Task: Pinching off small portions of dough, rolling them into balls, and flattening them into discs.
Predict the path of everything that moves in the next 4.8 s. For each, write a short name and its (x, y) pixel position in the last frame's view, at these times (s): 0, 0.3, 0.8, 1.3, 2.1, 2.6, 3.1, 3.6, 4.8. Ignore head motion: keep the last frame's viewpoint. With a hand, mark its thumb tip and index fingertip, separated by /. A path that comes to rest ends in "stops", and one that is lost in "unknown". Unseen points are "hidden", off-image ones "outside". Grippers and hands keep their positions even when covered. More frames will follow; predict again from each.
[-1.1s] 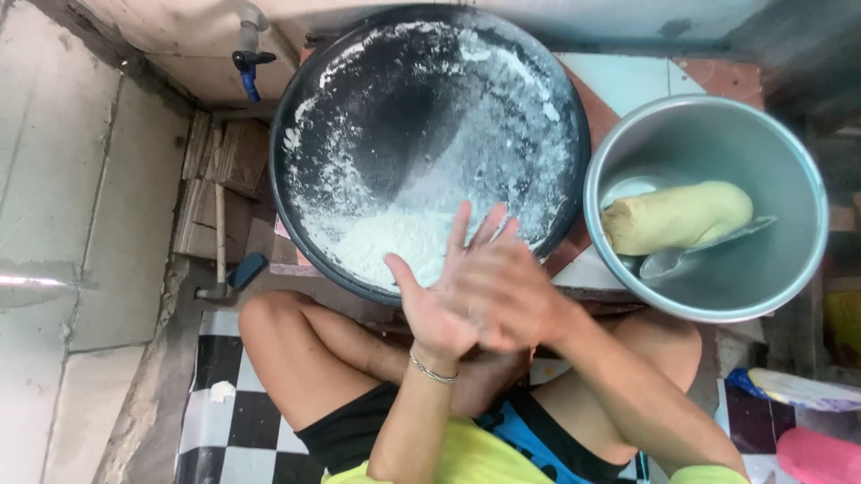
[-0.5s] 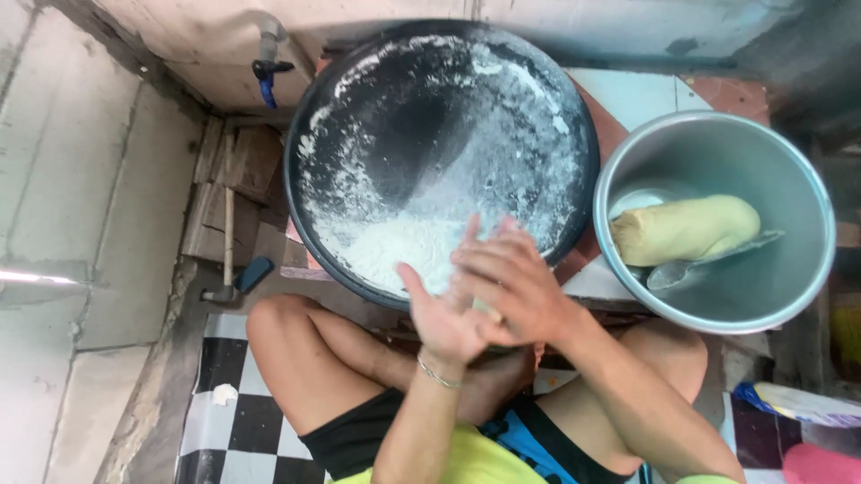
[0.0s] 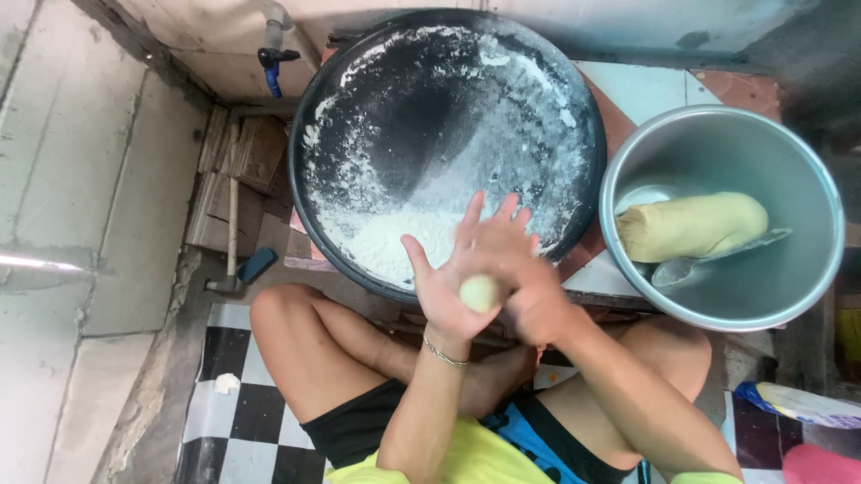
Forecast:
small pale dough ball: (479, 292) (482, 297) (486, 306) (491, 316) (485, 298) (482, 287) (478, 289) (475, 291) hidden
left hand: (398, 240)/(478, 192) (401, 234)/(483, 191) (401, 241)/(476, 196) (405, 237)/(479, 191) (401, 244)/(479, 192) (408, 235)/(486, 190) (413, 247)/(503, 210) (407, 234)/(494, 194) (432, 260)/(458, 246)
right hand: (509, 301)/(465, 260) (443, 327)/(426, 281) (457, 328)/(437, 302) (492, 303)/(472, 252) (488, 301)/(512, 236) (511, 331)/(453, 262) (458, 315)/(433, 285) (511, 288)/(478, 238) (467, 310)/(446, 279)

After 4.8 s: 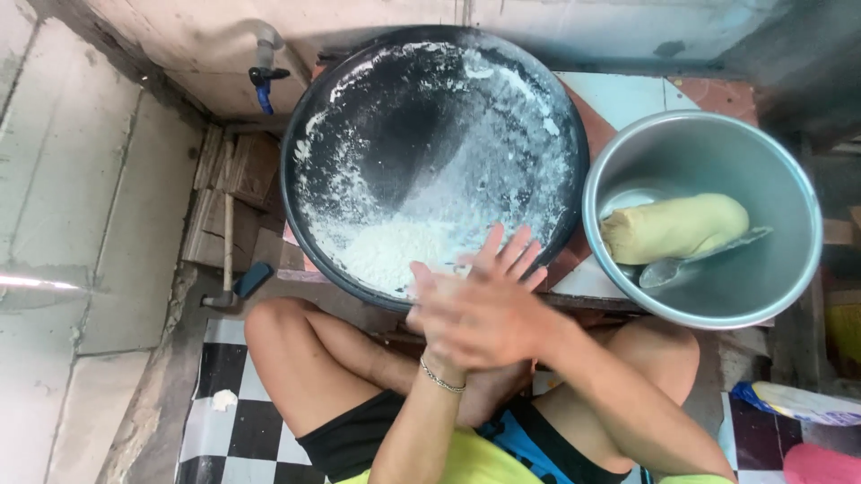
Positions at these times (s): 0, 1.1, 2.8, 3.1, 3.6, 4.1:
left hand: (424, 265)/(448, 250) (396, 250)/(485, 204) (391, 251)/(488, 211) (396, 253)/(484, 219) (402, 254)/(489, 215) (391, 252)/(479, 214)
right hand: (459, 313)/(437, 283) (475, 331)/(455, 288) (458, 353)/(429, 305) (472, 340)/(440, 294) (433, 369)/(410, 334) (463, 335)/(440, 302)

